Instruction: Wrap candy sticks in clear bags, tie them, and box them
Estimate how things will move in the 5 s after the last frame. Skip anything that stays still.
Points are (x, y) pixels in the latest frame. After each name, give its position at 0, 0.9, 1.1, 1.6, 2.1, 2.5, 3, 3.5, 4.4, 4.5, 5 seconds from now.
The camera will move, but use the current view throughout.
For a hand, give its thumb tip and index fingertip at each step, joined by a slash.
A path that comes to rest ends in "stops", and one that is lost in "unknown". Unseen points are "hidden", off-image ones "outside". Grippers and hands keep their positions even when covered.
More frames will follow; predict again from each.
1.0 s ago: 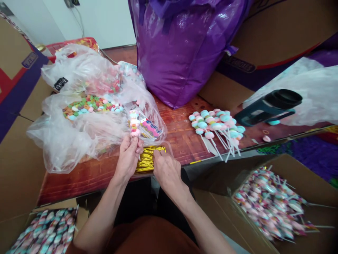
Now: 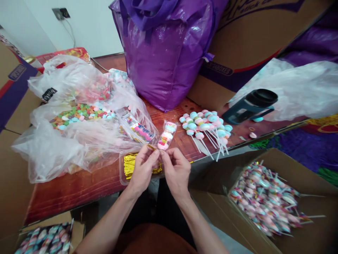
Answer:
wrapped pastel candy stick: (167, 135) (175, 142) (177, 144) (168, 136) (165, 167) (178, 162) (189, 147) (250, 186) hidden hidden hidden
gold twist tie: (154, 148) (167, 158) (169, 159) (166, 153) (181, 157) (188, 163) (200, 175) hidden hidden hidden hidden
clear printed candy bag: hidden hidden hidden hidden hidden hidden hidden hidden (128, 116) (128, 117) (153, 139)
left hand: (161, 150)/(158, 152) (170, 153)/(166, 157) (173, 159)/(172, 160) (169, 155)/(161, 155) (160, 144)/(174, 157) (180, 155)/(181, 177) (207, 170)/(199, 166) (140, 129)/(140, 129) (131, 121)/(131, 122) (130, 119)/(131, 121) (160, 142)/(152, 142)
right hand: (162, 152)/(162, 159) (172, 158)/(173, 166) (172, 159)/(174, 165) (174, 159)/(165, 156) (182, 156)/(180, 160) (189, 164)/(185, 168) (206, 186)/(196, 177) (251, 184)/(250, 183) (181, 169)/(177, 167) (178, 169)/(174, 167) (168, 144)/(166, 152)

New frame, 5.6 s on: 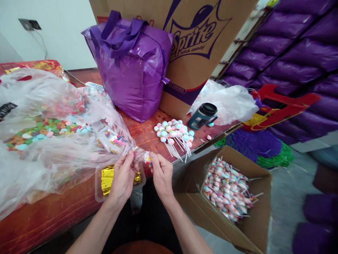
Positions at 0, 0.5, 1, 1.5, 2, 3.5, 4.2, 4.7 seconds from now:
clear printed candy bag: (138, 155) (136, 154) (123, 147) (124, 149) (128, 152) (138, 156) (133, 155) (123, 151)
pastel marshmallow candy stick: hidden (160, 133) (158, 134) (142, 146) stops
left hand: (137, 151)/(134, 156) (132, 147)/(129, 151) (121, 142)/(120, 144) (120, 143)/(121, 142) (123, 147)/(126, 147) (129, 147)/(133, 150) (121, 146)/(121, 153) (110, 141)/(111, 146)
right hand: (152, 153)/(155, 169) (157, 146)/(156, 154) (165, 145)/(163, 148) (156, 161)/(153, 162) (139, 154)/(145, 153) (145, 160)/(138, 158) (148, 158)/(141, 160) (151, 156)/(150, 159)

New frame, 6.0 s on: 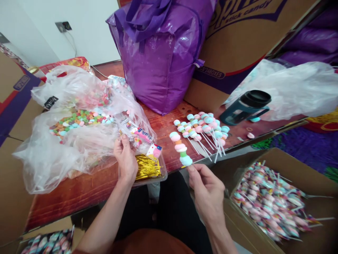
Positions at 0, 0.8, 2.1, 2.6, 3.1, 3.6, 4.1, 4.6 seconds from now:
clear printed candy bag: (142, 145) (152, 150) (150, 145) (147, 144) (149, 141) (144, 135) (129, 134) (116, 136)
pastel marshmallow candy stick: (181, 149) (176, 133) (163, 156) (155, 152) (152, 144) (145, 137) (130, 136) (117, 137)
left hand: (126, 134)/(128, 139) (148, 145)/(147, 150) (146, 139)/(148, 143) (150, 139)/(151, 141) (159, 145)/(158, 146) (158, 147)/(161, 152) (139, 150)/(139, 153) (117, 148)/(117, 154)
right hand: (189, 167)/(186, 172) (168, 149)/(171, 163) (177, 173)/(173, 179) (164, 167)/(163, 177) (162, 159)/(164, 173) (158, 164)/(158, 172) (146, 163)/(145, 172) (136, 159)/(133, 159)

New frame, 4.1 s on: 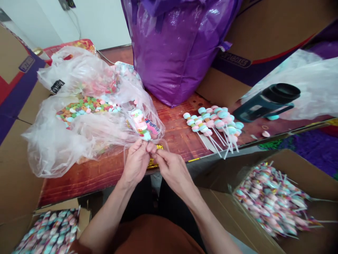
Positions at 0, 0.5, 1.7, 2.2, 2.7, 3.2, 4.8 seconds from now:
clear printed candy bag: (139, 123) (125, 124) (168, 127) (174, 133) (173, 129) (174, 127) hidden
pastel marshmallow candy stick: (140, 125) (125, 126) (168, 128) (174, 134) (173, 130) (174, 128) hidden
gold twist tie: hidden hidden (154, 141) (168, 153) (169, 149) (171, 146) hidden
left hand: (151, 140)/(150, 143) (126, 136)/(126, 143) (163, 143)/(158, 145) (172, 148)/(164, 152) (173, 148)/(166, 148) (174, 145)/(168, 148) (141, 117)/(140, 119)
right hand: (155, 154)/(153, 163) (143, 150)/(140, 150) (164, 144)/(164, 149) (170, 150)/(171, 155) (173, 148)/(173, 155) (174, 149)/(168, 150) (255, 164)/(259, 161)

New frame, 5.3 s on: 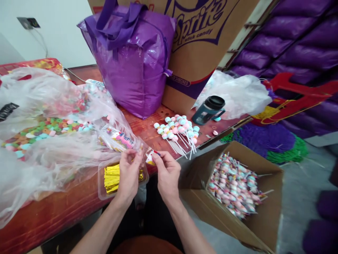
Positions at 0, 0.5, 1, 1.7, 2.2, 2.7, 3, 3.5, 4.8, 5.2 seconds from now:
clear printed candy bag: (142, 152) (142, 153) (142, 152) (131, 142) (136, 146) (134, 146) (132, 148) (132, 142) (111, 139) (125, 140)
pastel marshmallow candy stick: hidden hidden (169, 134) (169, 137) (159, 154) (146, 153) (139, 152) (132, 143) (110, 141) (124, 141)
left hand: (143, 151)/(138, 151) (141, 148)/(139, 151) (138, 147)/(136, 152) (126, 138)/(124, 143) (131, 139)/(129, 141) (135, 141)/(134, 144) (137, 145)/(139, 148) (140, 145)/(144, 149) (115, 154)/(112, 155) (124, 153)/(122, 152)
right hand: (154, 153)/(152, 156) (155, 153)/(154, 158) (159, 148)/(163, 164) (180, 149)/(177, 150) (180, 164)/(176, 164) (163, 164)/(160, 165) (157, 163)/(157, 166) (152, 160)/(153, 154) (136, 168)/(133, 173) (138, 165)/(137, 169)

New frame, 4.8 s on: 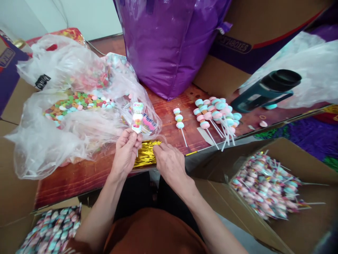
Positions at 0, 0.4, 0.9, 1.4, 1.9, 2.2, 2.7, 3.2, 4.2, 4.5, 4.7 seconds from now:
clear printed candy bag: (137, 117) (151, 120) (169, 123) (185, 132) (183, 123) (183, 121) (221, 136) (230, 188) (282, 167) hidden hidden
pastel marshmallow candy stick: (137, 119) (151, 121) (170, 123) (189, 132) (187, 123) (188, 122) (228, 136) (233, 189) (285, 167) hidden hidden
gold twist tie: hidden (157, 140) (159, 136) (175, 150) (181, 146) (181, 146) (209, 153) (238, 169) hidden hidden hidden
left hand: (141, 133)/(136, 134) (150, 133)/(146, 133) (165, 139)/(161, 139) (180, 144)/(171, 145) (184, 144)/(172, 144) (187, 142)/(173, 142) (209, 141)/(211, 151) (230, 157)/(240, 194) (195, 142)/(194, 140) (134, 112)/(132, 111) (133, 112)/(132, 113)
right hand: (159, 151)/(154, 154) (163, 148)/(162, 151) (167, 142)/(166, 147) (178, 147)/(178, 150) (191, 148)/(179, 145) (185, 149)/(177, 141) (220, 153)/(211, 157) (247, 170)/(239, 174) (256, 189)/(252, 191) (259, 179)/(255, 179) (231, 169)/(230, 166)

